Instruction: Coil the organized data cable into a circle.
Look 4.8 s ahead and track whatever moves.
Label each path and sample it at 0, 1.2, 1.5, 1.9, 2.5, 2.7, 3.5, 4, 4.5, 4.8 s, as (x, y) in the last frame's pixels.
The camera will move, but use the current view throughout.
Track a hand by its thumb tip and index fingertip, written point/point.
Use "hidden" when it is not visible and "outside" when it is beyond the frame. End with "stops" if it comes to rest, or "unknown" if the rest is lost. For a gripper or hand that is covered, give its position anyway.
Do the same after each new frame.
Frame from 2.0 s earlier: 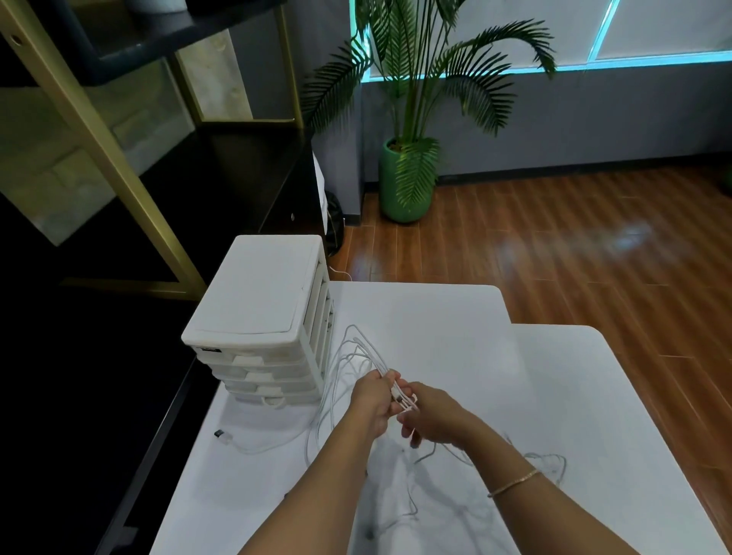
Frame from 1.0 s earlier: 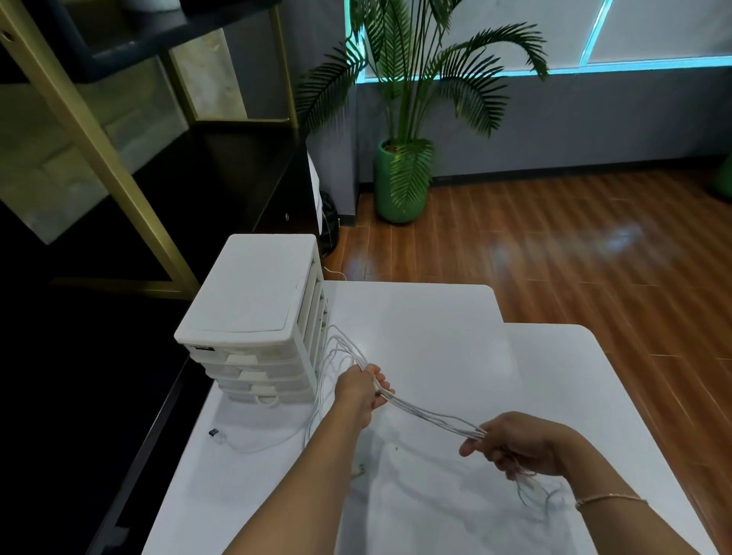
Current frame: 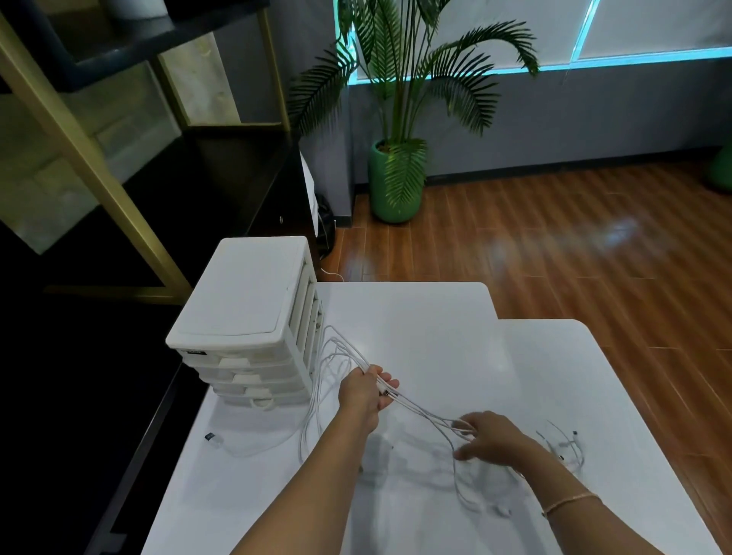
bundle of white data cables: (358, 359) (360, 360) (363, 363) (364, 361) (362, 362) (367, 358) (371, 362) stops
left hand: (375, 370)/(382, 372) (374, 375)/(386, 378) (375, 379)/(386, 383) (380, 378)/(391, 380) (379, 378)/(393, 381) (391, 377)/(408, 382) (392, 380)/(405, 381) (400, 379)/(410, 377) stops
right hand: (454, 456)/(450, 435) (396, 407)/(397, 420) (393, 402)/(388, 420) (385, 386)/(382, 398) (392, 386)/(388, 402) (395, 383)/(389, 399) (417, 402)/(413, 425) (422, 398)/(417, 422) (423, 399)/(416, 419) (420, 397)/(415, 417)

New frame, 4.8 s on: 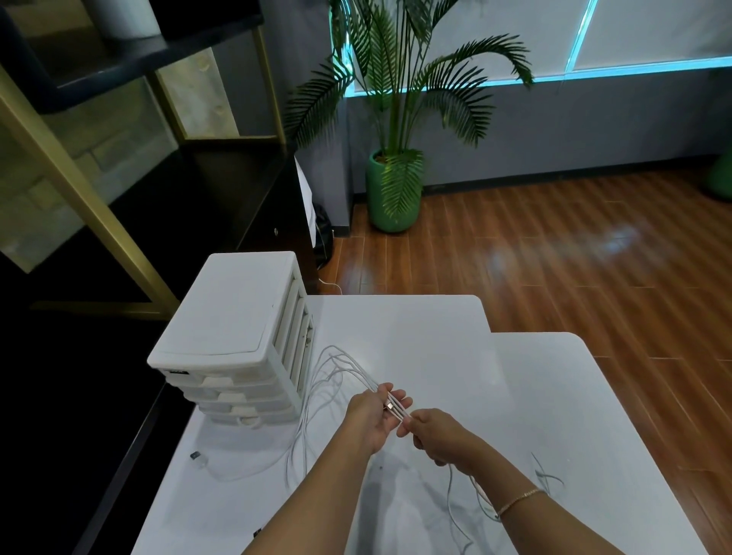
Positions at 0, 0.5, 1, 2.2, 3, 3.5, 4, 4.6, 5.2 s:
bundle of white data cables: (363, 375) (364, 374) (364, 372) (374, 361) (377, 354) (376, 353) stops
left hand: (384, 393)/(396, 392) (383, 390)/(393, 391) (389, 387)/(400, 389) (410, 387)/(421, 393) (410, 384)/(419, 391) (409, 381)/(419, 386) (401, 374)/(410, 379) stops
right hand: (408, 416)/(402, 437) (407, 418)/(399, 434) (409, 416)/(403, 434) (412, 403)/(408, 424) (431, 421)/(415, 422) (424, 412)/(421, 421) (423, 427)/(438, 434) (417, 409)/(412, 425) (424, 390)/(415, 416)

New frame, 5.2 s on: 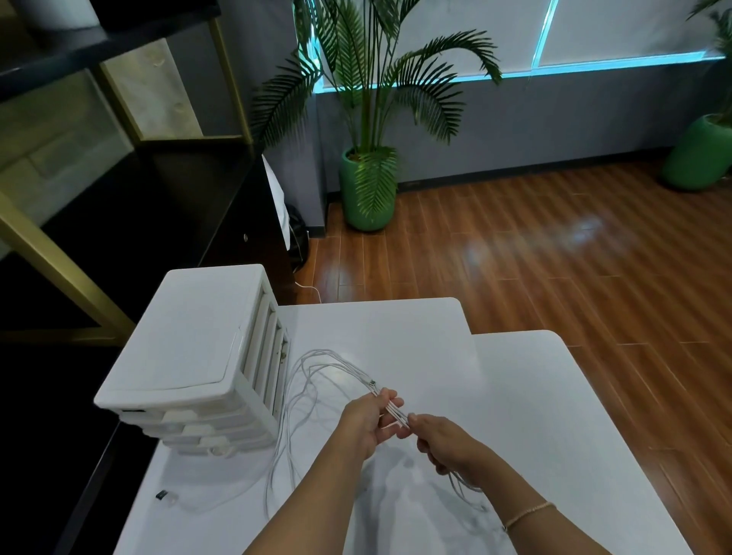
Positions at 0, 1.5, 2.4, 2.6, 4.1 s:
left hand: (386, 393)/(397, 399) (410, 406)/(420, 409) (402, 411)/(414, 414) (417, 412)/(427, 419) (414, 391)/(422, 397)
right hand: (407, 408)/(400, 436) (416, 411)/(406, 428) (420, 430)/(414, 452) (423, 425)/(415, 448) (414, 421)/(417, 448)

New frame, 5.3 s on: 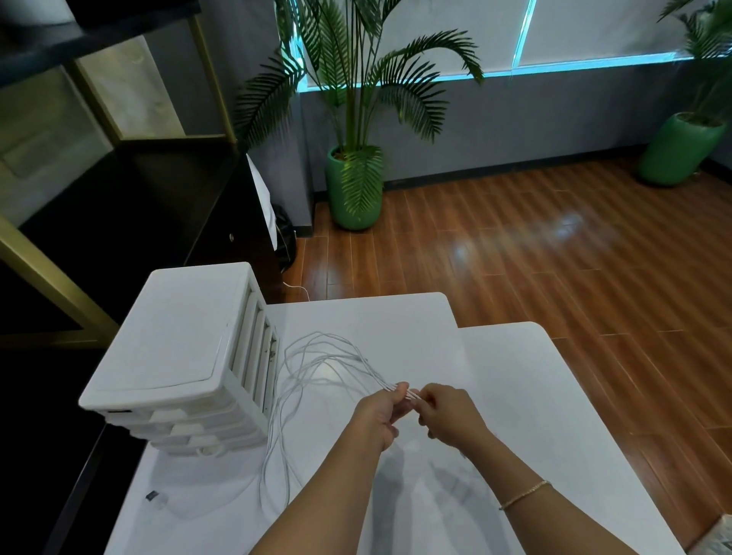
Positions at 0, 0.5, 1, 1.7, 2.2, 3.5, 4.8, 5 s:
right hand: (410, 395)/(415, 408) (420, 404)/(412, 415) (413, 414)/(426, 423) (431, 437)/(453, 444) (426, 440)/(421, 406) (410, 411)/(416, 435) (416, 431)/(422, 430) (425, 428)/(420, 430)

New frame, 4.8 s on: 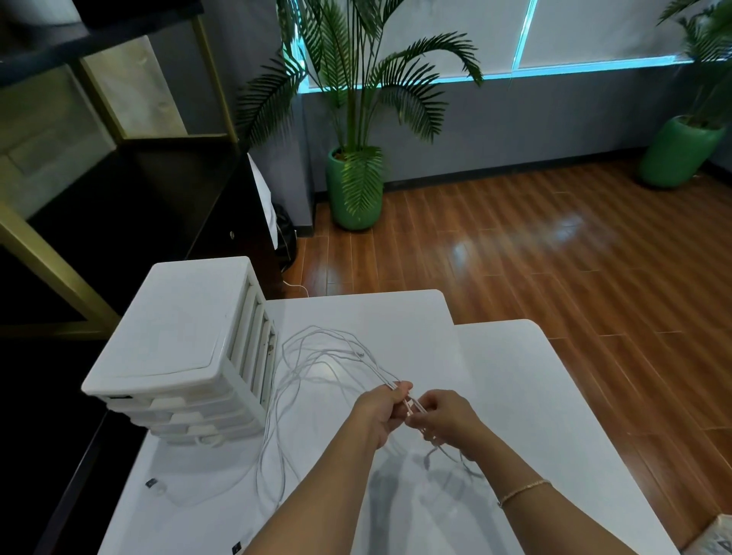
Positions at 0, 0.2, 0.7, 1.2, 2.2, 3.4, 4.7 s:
bundle of white data cables: (333, 344) (332, 343) (330, 344) (331, 342) (331, 344) (329, 341) (330, 330)
right hand: (408, 420)/(415, 420) (418, 418)/(412, 420) (424, 409)/(419, 417) (429, 416)/(427, 409) (415, 409)/(413, 423) (414, 410)/(414, 427) (424, 403)/(427, 427)

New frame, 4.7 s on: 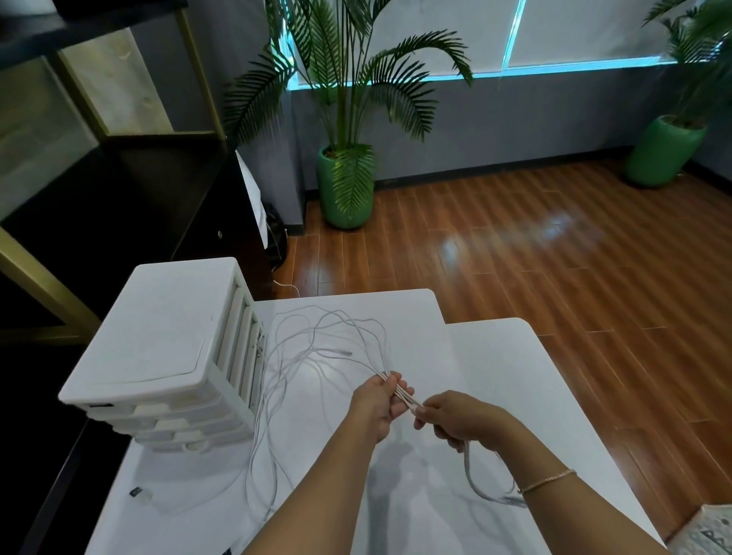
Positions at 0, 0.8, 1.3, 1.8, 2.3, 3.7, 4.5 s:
left hand: (392, 379)/(401, 379) (399, 390)/(405, 392) (395, 395)/(405, 401) (422, 423)/(422, 437) (408, 412)/(419, 429) (407, 420)/(420, 439) (394, 424)/(407, 434)
right hand: (416, 405)/(419, 429) (400, 402)/(400, 422) (415, 431)/(411, 446) (413, 443)/(412, 455) (415, 442)/(416, 464) (416, 439)/(420, 464) (408, 440)/(408, 474)

